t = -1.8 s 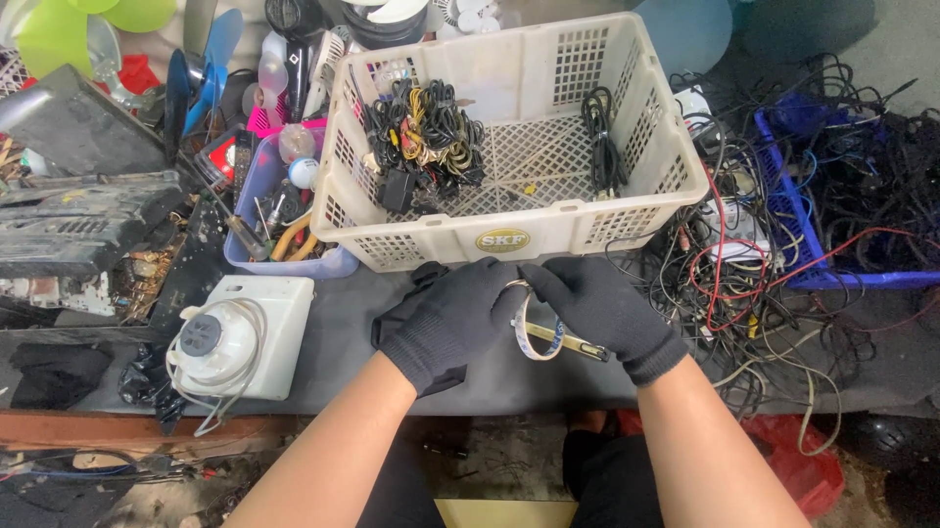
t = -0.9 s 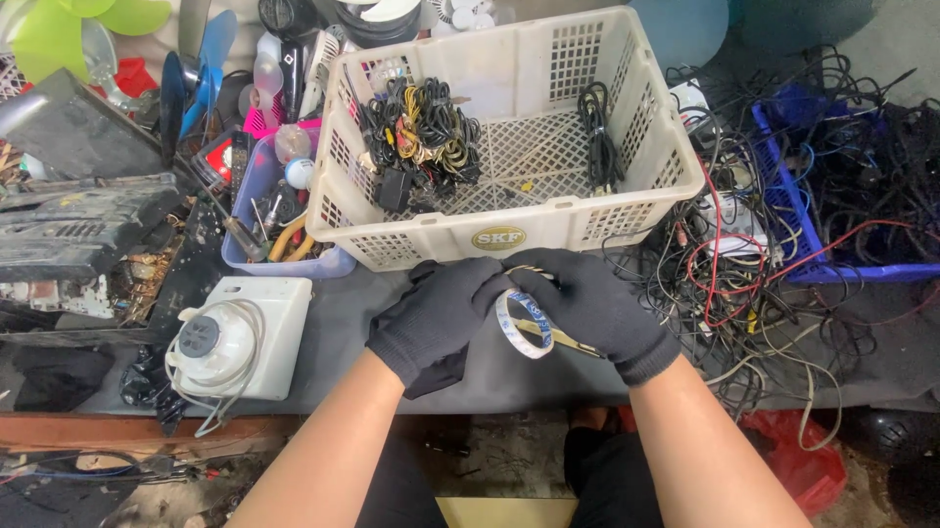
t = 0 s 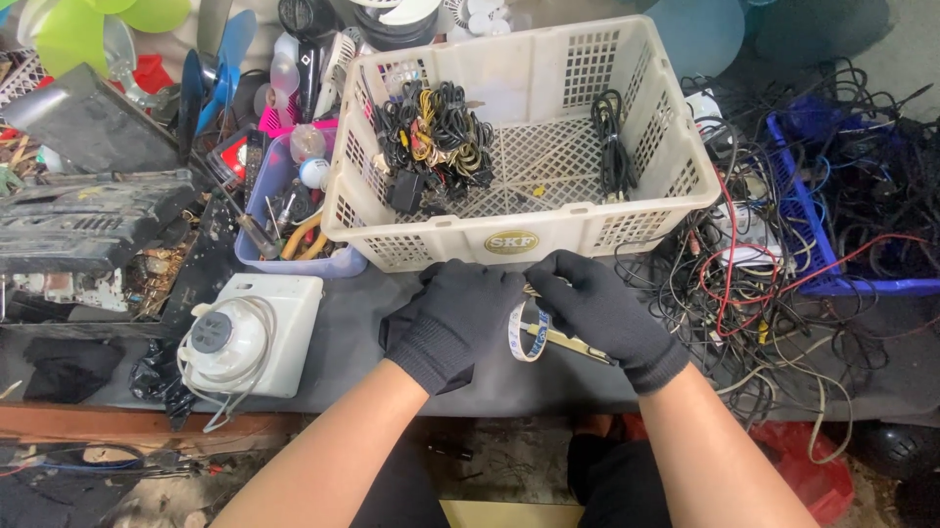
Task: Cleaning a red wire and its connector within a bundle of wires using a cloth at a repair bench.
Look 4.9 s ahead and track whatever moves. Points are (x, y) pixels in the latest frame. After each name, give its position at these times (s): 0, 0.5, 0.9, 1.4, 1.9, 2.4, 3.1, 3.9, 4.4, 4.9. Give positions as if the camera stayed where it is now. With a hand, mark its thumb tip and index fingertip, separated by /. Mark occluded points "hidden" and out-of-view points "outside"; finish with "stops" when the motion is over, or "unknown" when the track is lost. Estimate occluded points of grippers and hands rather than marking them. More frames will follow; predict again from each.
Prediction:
small beige cable bundle: (529, 289) (516, 285) (516, 272) (537, 210) (530, 204) (529, 200) (520, 204) (523, 205) (519, 208) (514, 208)
white and blue tape roll: (527, 331) (526, 308) (515, 300) (515, 251) (519, 231) (512, 234) (512, 258) stops
yellow utility knife: (571, 343) (571, 343) (571, 343) (571, 343) (571, 343) (571, 343) (571, 343) (544, 337) (547, 253) (540, 225)
left hand: (493, 319)/(489, 301) (515, 290)/(517, 264) (506, 280)/(501, 266) (516, 220)/(519, 206) (507, 203)/(514, 196) (518, 199)/(515, 199) (512, 215)/(515, 202) (510, 218)/(517, 196) stops
right hand: (534, 273)/(533, 291) (538, 272)/(527, 279) (539, 256)/(526, 248) (490, 273)/(502, 274) (516, 231)/(512, 273) (502, 229)/(503, 267) (523, 232)/(520, 248) (550, 354)/(556, 335) (551, 269)/(548, 252) (557, 242)/(552, 218)

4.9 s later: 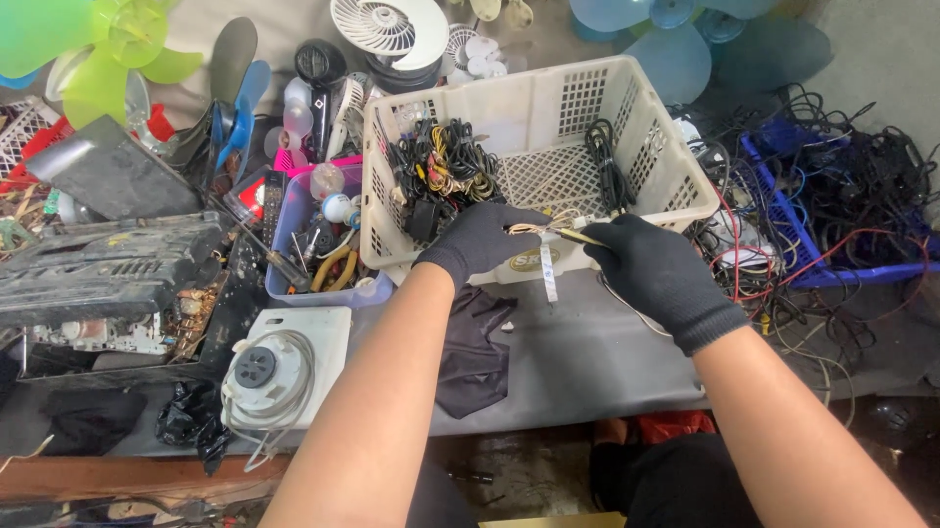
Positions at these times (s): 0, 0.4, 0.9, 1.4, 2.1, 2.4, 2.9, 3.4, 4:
small beige cable bundle: (545, 226) (539, 225) (536, 229) (538, 227) (546, 225) (547, 217) (545, 210) (428, 141) (399, 133)
yellow utility knife: (582, 238) (564, 234) (565, 231) (561, 231) (583, 231) (596, 300) (598, 332) (609, 339) (601, 331)
left hand: (539, 236)/(546, 217) (539, 235)/(546, 218) (539, 236)/(545, 219) (540, 236)/(545, 220) (539, 235)/(543, 217) (539, 232)/(539, 214) (537, 208)/(535, 203) (423, 161)/(414, 139) (423, 203)/(407, 138)
right hand: (593, 253)/(583, 232) (593, 248)/(574, 238) (593, 245)/(576, 236) (590, 238)/(580, 245) (606, 241)/(600, 239) (601, 308)/(598, 294) (584, 313)/(581, 300) (563, 312)/(567, 294) (561, 304)/(550, 299)

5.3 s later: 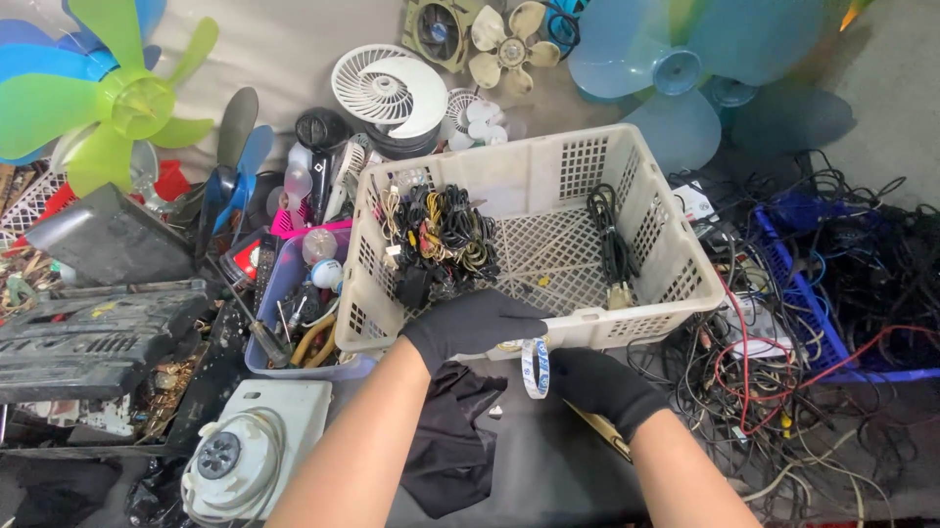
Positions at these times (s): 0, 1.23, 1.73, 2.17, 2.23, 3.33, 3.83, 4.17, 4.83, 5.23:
left hand: (544, 326)/(545, 319) (756, 494)/(789, 479) unknown
right hand: (532, 377)/(539, 372) (589, 377)/(581, 382) (822, 316)/(858, 292) (787, 321)/(828, 306) (787, 320)/(825, 304) (818, 330)/(824, 313) (937, 329)/outside (907, 319)/(931, 322) (903, 321)/(921, 327) (861, 251)/(894, 220)

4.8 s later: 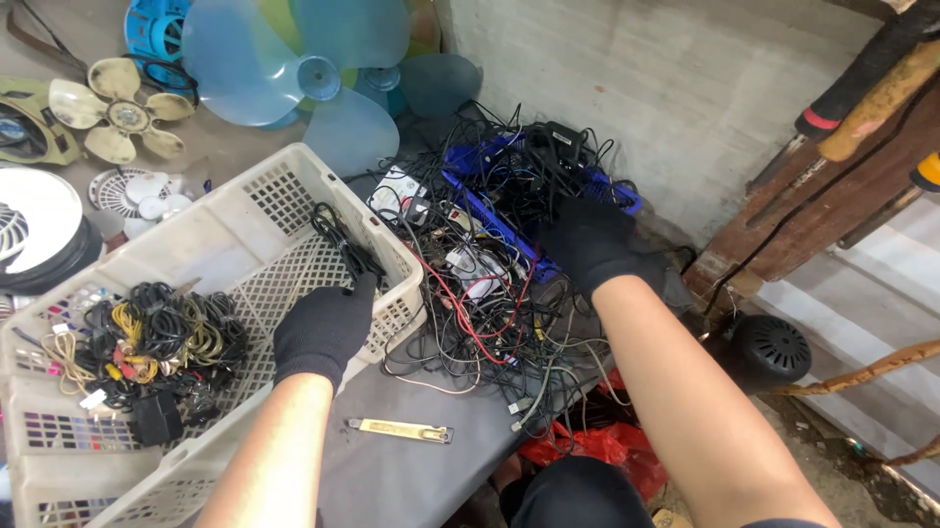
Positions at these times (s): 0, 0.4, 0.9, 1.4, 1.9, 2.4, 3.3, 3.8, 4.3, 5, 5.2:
black power adapter with cord: hidden hidden (502, 156) (400, 69) (337, 280) (354, 301) outside (88, 315) (24, 296) (2, 338) outside
thin blue wire: hidden hidden hidden hidden hidden hidden (342, 233) (448, 280) (413, 259) (425, 269) (398, 252)
left hand: (369, 265)/(359, 323) (367, 267)/(356, 322) (358, 270)/(355, 327) (361, 269)/(356, 326) (373, 287)/(354, 295) (343, 272)/(353, 283) outside outside/(34, 269) outside outside outside
right hand: (534, 218)/(554, 213) (491, 178)/(498, 144) (481, 67)/(498, 97) outside/(379, 54) (331, 284)/(329, 285) (363, 288)/(340, 294) (368, 300)/(389, 239) (386, 291)/(399, 327) (469, 256)/(486, 309) (433, 242)/(380, 248) (465, 232)/(453, 250)

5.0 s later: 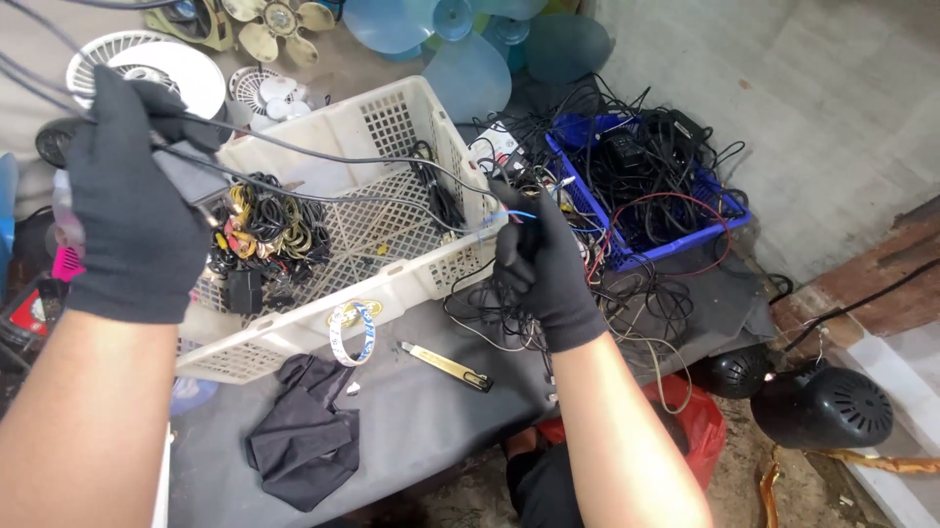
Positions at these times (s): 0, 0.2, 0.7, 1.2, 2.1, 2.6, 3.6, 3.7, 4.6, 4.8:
black power adapter with cord: (191, 169) (135, 171) (290, 222) (204, 197) (385, 287) (441, 294) (396, 228) (381, 216) (183, 184) (256, 230)
thin blue wire: (526, 216) (506, 193) (536, 212) (561, 184) (472, 291) (493, 284) (454, 226) (452, 223) (458, 235) (467, 233)
left hand: (166, 128)/(176, 108) (40, 99)/(105, 119) (254, 133)/(296, 173) (131, 138)/(171, 160) (374, 198)/(410, 234) (464, 227)/(476, 262) (368, 154)/(402, 169) (340, 142)/(380, 154) (127, 139)/(140, 141) (192, 184)/(223, 183)
right hand: (542, 192)/(488, 185) (573, 191)/(559, 203) (603, 189)/(605, 224) (661, 209)/(671, 203) (464, 284)/(462, 281) (467, 323)/(485, 330) (449, 238)/(452, 231) (453, 236)/(454, 228) (455, 269)/(466, 228) (479, 247)/(471, 232)

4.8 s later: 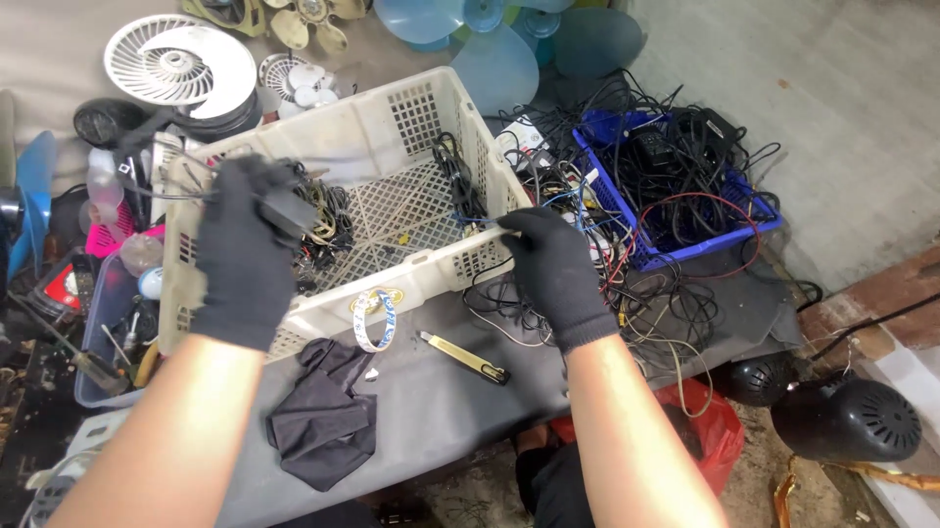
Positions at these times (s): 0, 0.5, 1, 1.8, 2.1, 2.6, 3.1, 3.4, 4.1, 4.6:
black power adapter with cord: (288, 211) (340, 249) (338, 243) (305, 255) (286, 300) (217, 438) (257, 453) (266, 436) (274, 448) (303, 471)
thin blue wire: (492, 224) (497, 224) (652, 191) (587, 225) stops
dark wiping cloth: (323, 417) (323, 417) (323, 417) (323, 417) (323, 417) (323, 417) (323, 417) (323, 417) (305, 427) (305, 421)
left hand: (229, 163)/(258, 163) (318, 205)/(337, 211) (320, 194)/(344, 206) (254, 218)/(282, 211) (210, 265)/(245, 256) (155, 413)/(193, 380) (225, 420)/(236, 413) (259, 417)/(269, 418) (266, 436)/(286, 417) (286, 434)/(316, 436)
right hand: (505, 238)/(498, 223) (522, 220)/(516, 218) (636, 188)/(631, 177) (489, 236)/(505, 203) (373, 313)/(365, 249) (308, 391)/(278, 360) (292, 462)/(309, 444) (329, 393)/(343, 388) (288, 437)/(288, 392) (287, 462)/(288, 439)

